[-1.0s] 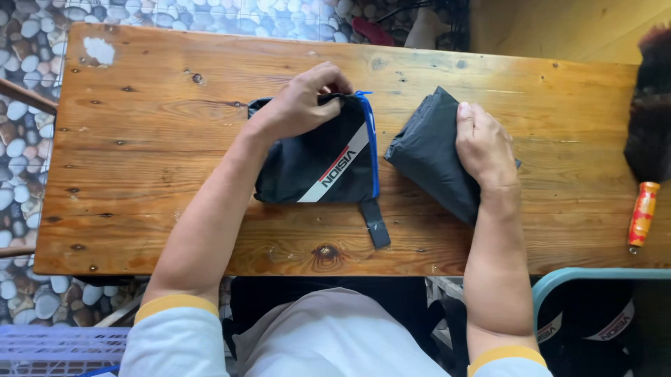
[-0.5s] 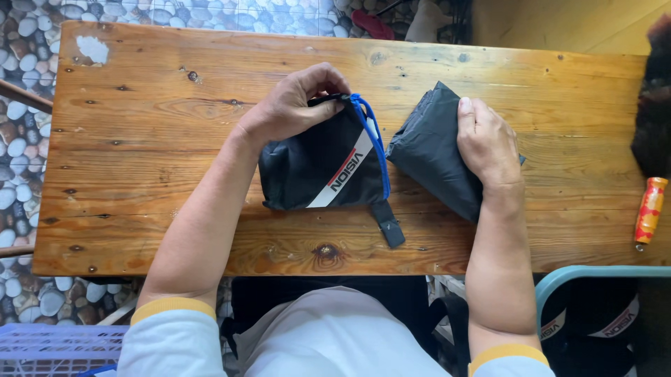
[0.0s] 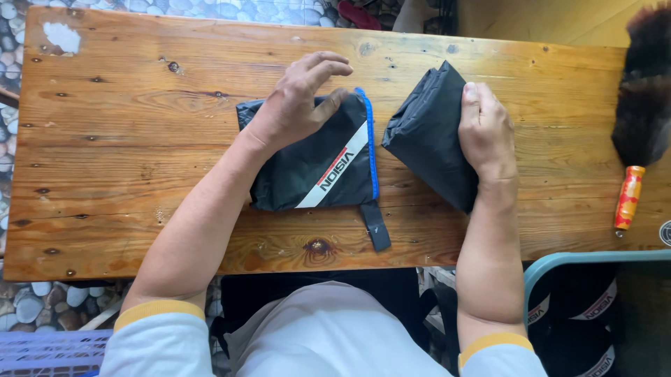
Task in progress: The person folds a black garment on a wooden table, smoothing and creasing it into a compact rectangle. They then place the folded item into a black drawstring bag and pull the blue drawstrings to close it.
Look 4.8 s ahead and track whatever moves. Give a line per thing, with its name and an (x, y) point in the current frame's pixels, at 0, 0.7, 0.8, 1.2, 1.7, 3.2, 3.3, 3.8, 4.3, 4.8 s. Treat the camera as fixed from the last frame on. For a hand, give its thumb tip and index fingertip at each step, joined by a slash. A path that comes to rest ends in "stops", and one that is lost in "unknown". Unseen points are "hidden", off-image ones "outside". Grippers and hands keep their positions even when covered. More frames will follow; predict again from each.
black VISION pouch with blue zipper: (311, 155) (311, 155) (311, 155) (311, 155) (311, 155) (279, 146) (277, 144) (284, 133) (299, 100) (288, 87)
folded black garment: (436, 136) (402, 144) (403, 141) (405, 138) (302, 169) (449, 156) (447, 157) (446, 180) (422, 172) (398, 173)
left hand: (348, 93)/(351, 73) (402, 114)/(393, 100) (400, 111)/(395, 95) (275, 164)/(246, 146) (270, 211)/(247, 167) (353, 149)/(346, 141) (349, 142)/(342, 137) (348, 105)/(336, 114) (366, 122)/(354, 126) (363, 109)/(343, 116)
right hand: (471, 89)/(464, 100) (406, 106)/(422, 84) (410, 98)/(425, 85) (411, 80)/(417, 88) (264, 118)/(293, 120) (477, 118)/(473, 123) (473, 125)/(475, 128) (469, 153)/(471, 132) (430, 163)/(453, 133) (399, 163)/(418, 133)

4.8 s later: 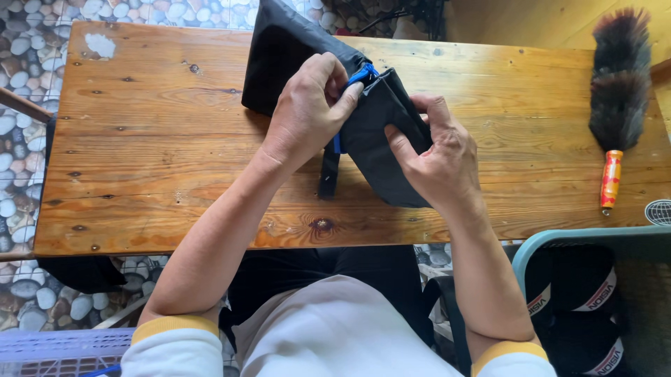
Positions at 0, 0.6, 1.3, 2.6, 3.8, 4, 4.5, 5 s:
black VISION pouch with blue zipper: (296, 61) (272, 43) (269, 56) (271, 37) (286, 44) (295, 46) (317, 51) (298, 47)
folded black garment: (390, 141) (369, 141) (367, 147) (376, 146) (368, 149) (366, 148) (361, 150) (352, 150)
left hand: (358, 87)/(341, 92) (348, 70)/(343, 79) (325, 85)/(331, 87) (344, 95)/(357, 80) (347, 117)/(351, 105) (343, 123)/(324, 100) (332, 126)/(313, 103) (332, 116)/(315, 105)
right hand: (391, 131)/(406, 105) (371, 126)/(374, 86) (362, 124)/(362, 91) (366, 119)/(358, 65) (364, 119)/(379, 70) (370, 118)/(391, 72) (388, 115)/(421, 71) (372, 115)/(400, 69)

